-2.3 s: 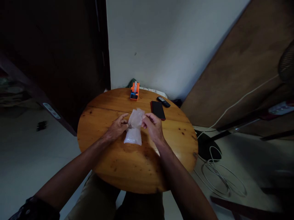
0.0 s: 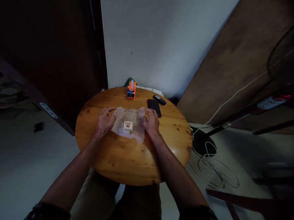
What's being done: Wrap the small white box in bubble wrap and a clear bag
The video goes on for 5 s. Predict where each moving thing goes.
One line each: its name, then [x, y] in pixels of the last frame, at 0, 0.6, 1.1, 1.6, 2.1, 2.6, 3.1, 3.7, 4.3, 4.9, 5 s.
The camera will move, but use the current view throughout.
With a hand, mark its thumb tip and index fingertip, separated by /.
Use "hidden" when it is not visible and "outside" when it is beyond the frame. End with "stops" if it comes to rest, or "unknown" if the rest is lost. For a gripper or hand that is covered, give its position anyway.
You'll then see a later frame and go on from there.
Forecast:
bubble wrap sheet: [130, 124] [127, 132] [126, 129] stops
small white box with red logo: [128, 126] [128, 126] [129, 126] [143, 122] [151, 125] [158, 128] [158, 128] [158, 128] [158, 128] [136, 119] [136, 120]
left hand: [115, 114]/[114, 109] [119, 125]/[121, 119] [127, 132]/[125, 111] [134, 144]/[136, 124] [134, 146]/[136, 127] [133, 146]/[136, 127] [126, 152]/[130, 137] [139, 141]/[140, 129] [143, 146]/[141, 131] [143, 146]/[143, 129] [139, 143]/[141, 129]
right hand: [145, 117]/[144, 110] [140, 122]/[139, 122] [129, 132]/[128, 122] [143, 126]/[143, 120] [140, 127]/[137, 120] [140, 124]/[139, 123] [140, 125]/[138, 123] [141, 124]/[139, 122] [155, 130]/[156, 124] [133, 118]/[134, 118] [133, 119]/[134, 119]

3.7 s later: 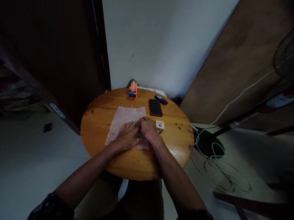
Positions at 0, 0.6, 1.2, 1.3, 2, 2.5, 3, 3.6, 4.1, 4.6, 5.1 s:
bubble wrap sheet: [127, 126] [127, 126] [127, 126] [127, 126] [127, 126] [127, 126] [127, 126] [128, 129] [131, 119] stops
small white box with red logo: [160, 126] [159, 126] [137, 118] [137, 119] [130, 124] stops
left hand: [140, 139]/[141, 128] [144, 144]/[143, 130] [144, 144]/[144, 128] [140, 141]/[143, 128] [127, 139]/[126, 120] [126, 139]/[126, 120] [125, 137]/[126, 121] [117, 142]/[120, 145] [122, 118]/[122, 119] [128, 120]/[125, 121] [127, 122]/[125, 123]
right hand: [142, 123]/[140, 122] [156, 129]/[158, 123] [134, 117]/[135, 117] [134, 118]/[135, 118] [130, 130]/[129, 116] [131, 129]/[129, 121] [131, 131]/[129, 118] [132, 129]/[128, 119] [134, 122]/[134, 121] [134, 120]/[137, 123] [134, 121]/[136, 123]

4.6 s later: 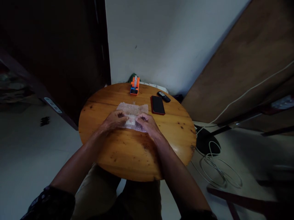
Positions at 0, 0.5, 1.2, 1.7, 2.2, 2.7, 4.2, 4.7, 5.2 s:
left hand: [129, 118]/[125, 119] [128, 120]/[125, 121] [129, 119]/[128, 116] [118, 121]/[117, 115] [115, 123]/[113, 124] [130, 120]/[128, 122] [133, 124]/[134, 124] [133, 124]/[136, 116] [131, 122]/[133, 116]
right hand: [135, 118]/[138, 121] [136, 119]/[137, 122] [129, 126]/[128, 124] [126, 127]/[125, 123] [125, 126]/[124, 123] [129, 127]/[127, 115] [138, 118]/[142, 110] unknown

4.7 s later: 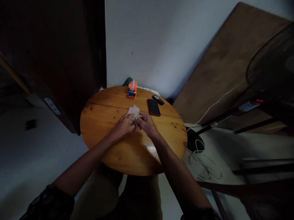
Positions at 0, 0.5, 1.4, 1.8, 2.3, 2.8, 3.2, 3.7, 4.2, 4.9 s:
bubble wrap sheet: [134, 116] [134, 118] [134, 117] [133, 116] [134, 116] [133, 124] [131, 127] [134, 122] [135, 121] [133, 124]
left hand: [134, 124]/[136, 117] [132, 123]/[134, 117] [131, 126]/[138, 119] [131, 125]/[136, 120] [131, 124]/[134, 119] [134, 124]/[132, 119] [131, 126]/[130, 123] [132, 124]/[133, 119] [136, 123]/[134, 114] [133, 117]/[131, 114]

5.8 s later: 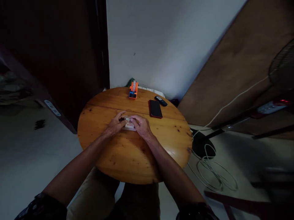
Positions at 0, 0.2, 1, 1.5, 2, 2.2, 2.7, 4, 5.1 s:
left hand: [128, 121]/[126, 111] [129, 120]/[127, 112] [127, 120]/[127, 113] [127, 119]/[126, 113] [127, 120]/[126, 113] [127, 120]/[127, 113] [126, 119]/[126, 113] [131, 125]/[128, 113] [133, 130]/[132, 112]
right hand: [131, 119]/[128, 119] [131, 120]/[127, 120] [131, 124]/[127, 123] [137, 119]/[134, 119] [135, 121]/[130, 118] [134, 122]/[129, 120] [135, 120]/[132, 119] [135, 118]/[133, 119] [135, 118]/[135, 121]

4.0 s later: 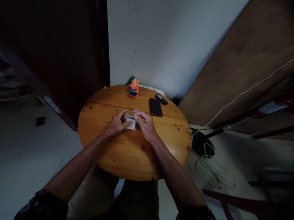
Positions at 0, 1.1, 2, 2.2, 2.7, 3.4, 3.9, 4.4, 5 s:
left hand: [131, 123]/[128, 111] [133, 128]/[132, 110] [134, 130]/[131, 109] [134, 130]/[131, 109] [135, 127]/[132, 110] [131, 118]/[129, 120] [127, 114]/[123, 117] [124, 113]/[121, 112] [121, 118]/[120, 120]
right hand: [135, 116]/[133, 117] [135, 115]/[135, 119] [137, 114]/[136, 118] [138, 113]/[137, 118] [141, 111]/[139, 114] [132, 118]/[134, 117] [142, 114]/[141, 117] [143, 113]/[143, 117] [144, 115]/[143, 113]

